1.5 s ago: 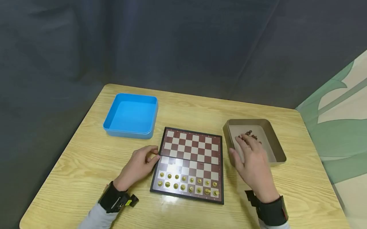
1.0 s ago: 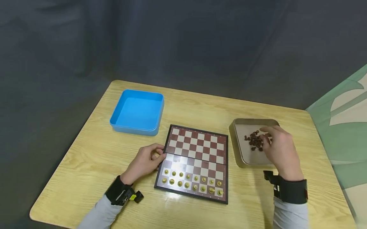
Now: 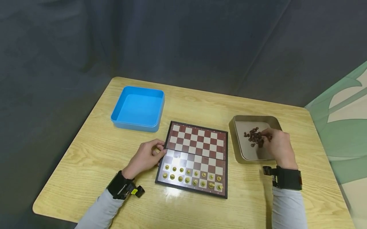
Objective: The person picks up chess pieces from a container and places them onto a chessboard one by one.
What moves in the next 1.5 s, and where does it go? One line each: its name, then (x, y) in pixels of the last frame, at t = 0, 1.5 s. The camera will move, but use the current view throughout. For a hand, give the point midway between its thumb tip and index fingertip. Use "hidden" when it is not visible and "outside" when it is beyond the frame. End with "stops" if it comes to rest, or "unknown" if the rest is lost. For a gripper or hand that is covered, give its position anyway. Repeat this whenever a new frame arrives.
right hand: (267, 136) (250, 122)

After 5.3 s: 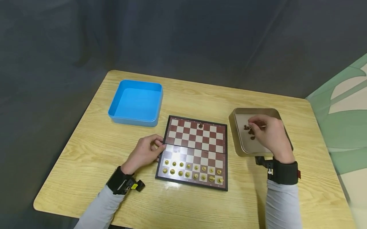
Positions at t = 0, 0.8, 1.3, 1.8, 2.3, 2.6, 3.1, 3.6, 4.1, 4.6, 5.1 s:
dark brown chess piece: hidden hidden hidden hidden hidden (252, 128) (255, 125) (250, 122) (243, 125) (240, 126) (230, 124)
right hand: (255, 122) (260, 129) (260, 130) (258, 131) (259, 132) (259, 129) (261, 124) (258, 120) (253, 123) (249, 123) (238, 121)

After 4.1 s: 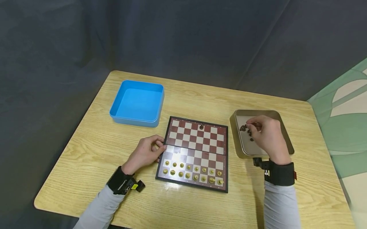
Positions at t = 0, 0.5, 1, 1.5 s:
dark brown chess piece: (244, 127) (241, 127) (231, 126) (213, 122)
right hand: (254, 124) (250, 124) (239, 123) (220, 119)

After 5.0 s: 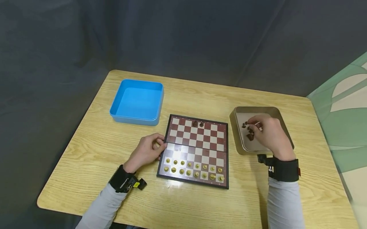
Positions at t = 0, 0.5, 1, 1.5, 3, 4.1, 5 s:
dark brown chess piece: hidden hidden hidden hidden (258, 120) (247, 116) (218, 117)
right hand: (254, 125) (263, 129) (270, 133) (267, 133) (264, 119) (253, 116) (223, 115)

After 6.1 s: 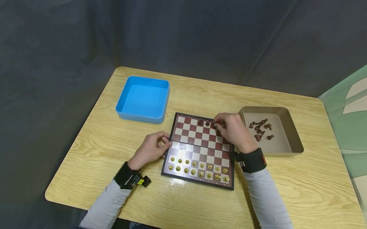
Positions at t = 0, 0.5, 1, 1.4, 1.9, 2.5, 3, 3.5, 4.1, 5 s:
dark brown chess piece: hidden hidden hidden hidden hidden hidden hidden (256, 140) (255, 136) (257, 122)
right hand: (218, 124) (218, 124) (218, 125) (224, 121) (254, 116) (263, 133) (262, 135) (259, 138) (261, 136) (261, 122)

